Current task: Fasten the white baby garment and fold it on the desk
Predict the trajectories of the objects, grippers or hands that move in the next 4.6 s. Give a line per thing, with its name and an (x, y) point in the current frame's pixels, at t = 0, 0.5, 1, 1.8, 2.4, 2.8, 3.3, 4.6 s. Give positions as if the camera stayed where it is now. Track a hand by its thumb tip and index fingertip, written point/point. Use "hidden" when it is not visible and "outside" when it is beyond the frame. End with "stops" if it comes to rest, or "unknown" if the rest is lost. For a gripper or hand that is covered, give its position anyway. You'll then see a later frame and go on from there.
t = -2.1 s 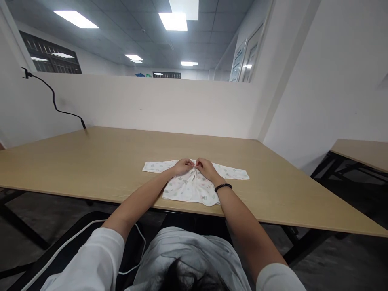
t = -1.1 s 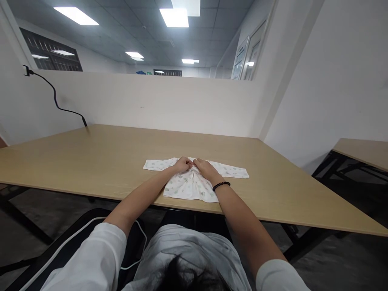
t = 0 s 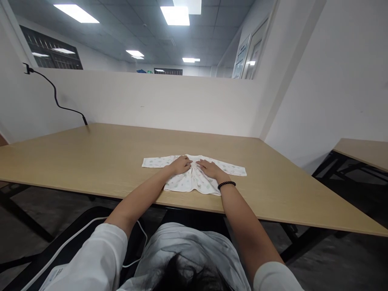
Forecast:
left hand: (190, 166)/(193, 165) (190, 169)/(192, 170) (192, 168)/(194, 170) (194, 168)/(191, 168) (193, 170)/(193, 171) (193, 170)/(192, 172) stops
right hand: (200, 168)/(196, 164) (192, 168)/(196, 170) (195, 169)/(196, 170) (197, 168)/(196, 169) (198, 169)/(195, 170) (196, 169)/(194, 169) (195, 172)/(194, 170) (197, 170)/(198, 173)

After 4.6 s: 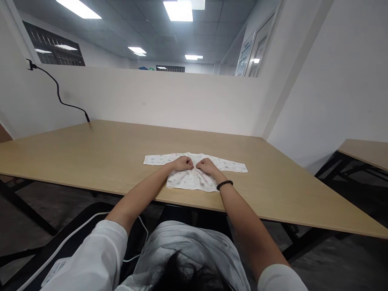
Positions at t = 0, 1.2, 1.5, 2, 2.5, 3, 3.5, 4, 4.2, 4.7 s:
left hand: (193, 169)/(191, 168) (191, 174)/(192, 173) (195, 168)/(193, 169) (195, 173)/(192, 174) (195, 173)/(193, 173) (194, 172)/(192, 172) (193, 168)/(198, 164) (195, 169)/(198, 162) stops
right hand: (198, 168)/(199, 171) (198, 174)/(200, 174) (199, 173)/(200, 173) (198, 170)/(201, 171) (196, 173)/(198, 173) (197, 172)/(203, 172) (194, 174)/(202, 172) (197, 185)/(200, 176) (192, 177)/(198, 173) (194, 185)/(194, 183)

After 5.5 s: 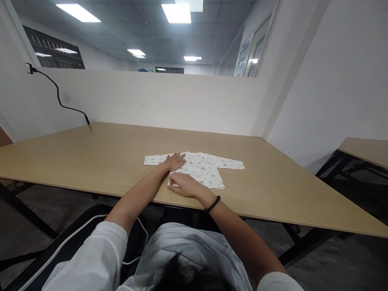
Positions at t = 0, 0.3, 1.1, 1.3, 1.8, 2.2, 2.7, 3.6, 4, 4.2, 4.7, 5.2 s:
left hand: (186, 161)/(185, 155) (186, 161)/(185, 156) (188, 165)/(184, 156) (194, 168)/(192, 158) (196, 172)/(196, 161) (196, 171)/(194, 160) (196, 172)/(195, 162) (193, 172)/(194, 164) (192, 172)/(193, 164) (193, 172)/(193, 161) (193, 167)/(191, 158) (182, 160)/(179, 155)
right hand: (169, 189)/(171, 186) (173, 186)/(177, 185) (197, 173)/(202, 165) (197, 163)/(198, 159) (199, 162)/(198, 157) (199, 164)/(198, 159) (200, 165)/(197, 162) (198, 165)/(195, 160) (199, 166)/(194, 162) (199, 165)/(195, 159) (205, 161)/(205, 156) (221, 163)/(221, 160)

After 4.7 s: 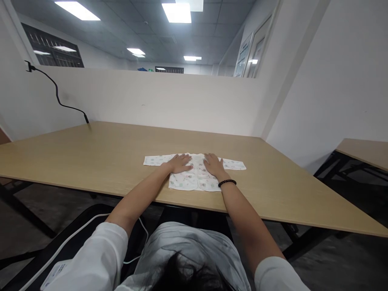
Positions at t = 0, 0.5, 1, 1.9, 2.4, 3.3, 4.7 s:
white patterned baby shirt: (195, 171) (195, 171) (195, 170) (195, 165) (197, 155) (196, 161) (200, 173)
left hand: (192, 167)/(191, 158) (182, 159)/(179, 155) (179, 158)/(176, 158) (177, 149)/(178, 148) (181, 159)/(177, 157) (189, 168)/(190, 160) (186, 166)/(183, 159)
right hand: (205, 161)/(204, 156) (220, 163)/(221, 160) (217, 161)/(218, 156) (216, 154)/(214, 151) (218, 154)/(215, 155) (199, 167)/(199, 161) (247, 176)/(251, 176)

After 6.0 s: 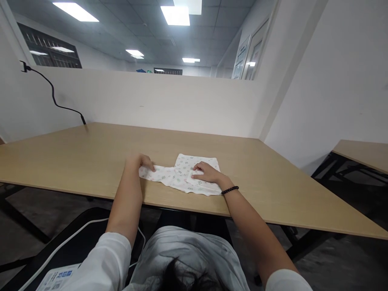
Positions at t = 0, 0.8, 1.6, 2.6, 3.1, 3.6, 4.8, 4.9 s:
white patterned baby shirt: (196, 174) (195, 174) (195, 174) (195, 179) (195, 192) (194, 174) stops
right hand: (192, 179)/(194, 174) (195, 171)/(195, 172) (197, 173)/(201, 173) (207, 218)/(201, 191) (223, 209)/(216, 207) (211, 167)/(212, 167) (209, 167)/(206, 167) (209, 168)/(205, 168)

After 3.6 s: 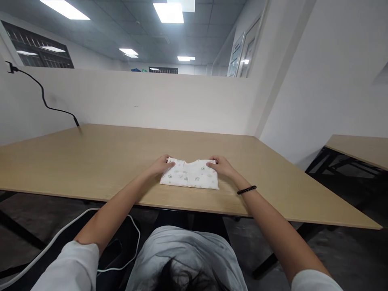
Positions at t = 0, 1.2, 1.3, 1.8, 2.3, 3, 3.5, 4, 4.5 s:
white patterned baby shirt: (190, 173) (189, 174) (189, 175) (189, 174) (190, 175) (190, 174) (191, 180) (192, 180) (192, 187)
left hand: (176, 165)/(173, 161) (197, 205)/(202, 183) (198, 207)/(201, 185) (182, 188)/(179, 167) (186, 189)/(182, 171) (179, 188)/(172, 175) (176, 187)/(172, 178) (178, 189)/(174, 176) (172, 190)/(172, 186)
right hand: (207, 165)/(208, 166) (205, 166)/(203, 166) (205, 166)/(201, 166) (193, 173)/(194, 161) (185, 183)/(190, 167) (210, 183)/(211, 175) (214, 182)/(213, 182) (210, 184)/(212, 178) (215, 187)/(214, 185)

